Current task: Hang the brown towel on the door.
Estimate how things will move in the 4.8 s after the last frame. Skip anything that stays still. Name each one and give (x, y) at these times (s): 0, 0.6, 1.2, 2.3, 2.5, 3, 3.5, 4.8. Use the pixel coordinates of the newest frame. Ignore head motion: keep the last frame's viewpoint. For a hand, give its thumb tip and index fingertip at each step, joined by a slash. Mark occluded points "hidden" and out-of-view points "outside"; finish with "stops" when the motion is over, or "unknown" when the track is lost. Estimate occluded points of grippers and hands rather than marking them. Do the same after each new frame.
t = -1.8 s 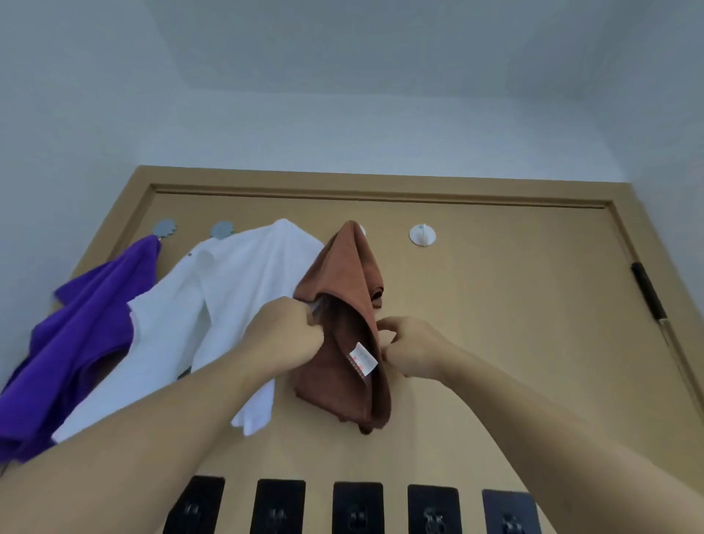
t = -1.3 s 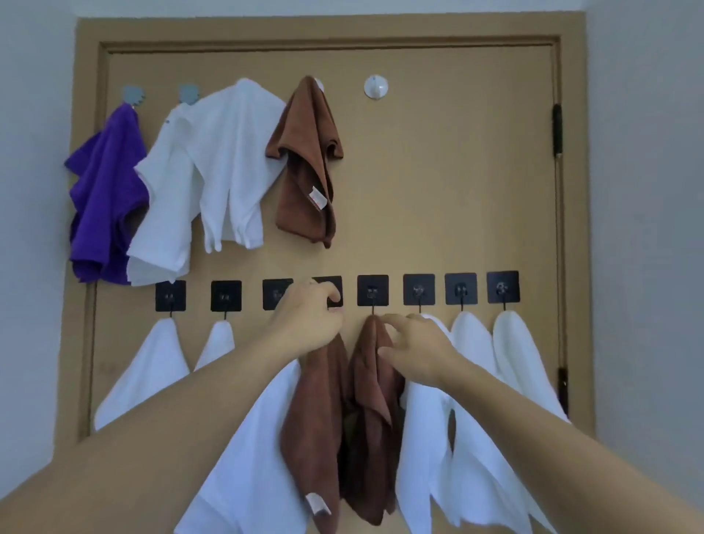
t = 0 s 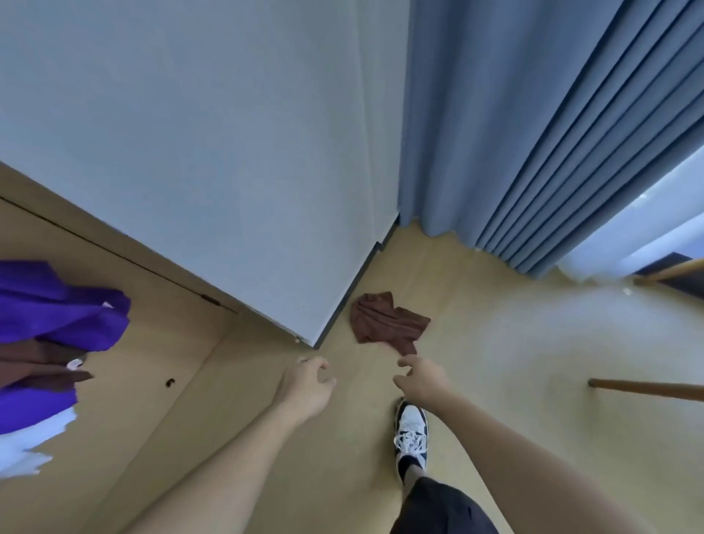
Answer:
brown towel with white label: (387, 322) (387, 322) (389, 319) outside outside hidden hidden hidden
left hand: (333, 373)/(329, 363) (369, 350)/(370, 348) (360, 350)/(361, 351) outside outside unknown
right hand: (396, 379)/(398, 363) (413, 361)/(414, 360) (402, 354)/(404, 356) outside outside unknown

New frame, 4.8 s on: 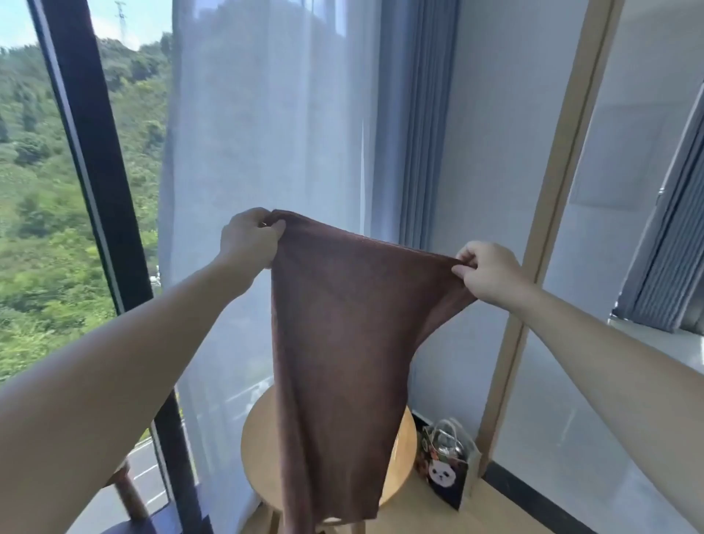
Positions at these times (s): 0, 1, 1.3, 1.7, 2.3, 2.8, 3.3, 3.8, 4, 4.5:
brown towel with white label: (347, 358) (311, 304) (361, 365) (399, 433) (353, 436) (346, 471) (345, 469) (397, 482) (415, 481) (282, 485)
left hand: (278, 222)/(283, 228) (258, 272)/(266, 272) (317, 375)/(324, 373) (354, 436)/(360, 435) (286, 415)/(284, 417) (333, 532)/outside (348, 520)/(359, 522) (398, 518)/outside (384, 468)/(360, 465) (242, 529)/(240, 509)
right hand: (454, 268)/(455, 269) (385, 252)/(379, 249) (429, 319)/(424, 316) (446, 375)/(446, 372) (368, 361)/(368, 361) (413, 465)/(419, 468) (415, 468)/(415, 470) (456, 451)/(456, 442) (447, 414)/(445, 412) (398, 392)/(403, 400)

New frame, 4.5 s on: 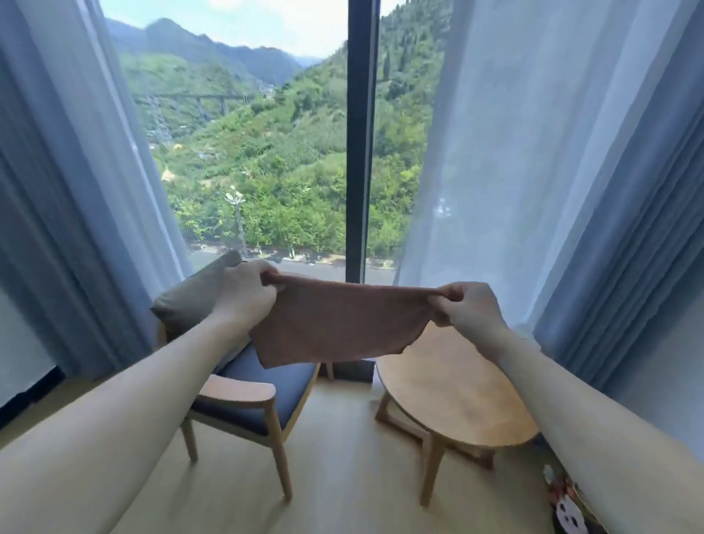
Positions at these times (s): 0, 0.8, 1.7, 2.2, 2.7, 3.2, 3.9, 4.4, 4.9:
brown towel with white label: (343, 320) outside hidden hidden hidden hidden hidden hidden hidden
right hand: (433, 301)/(429, 307) outside unknown

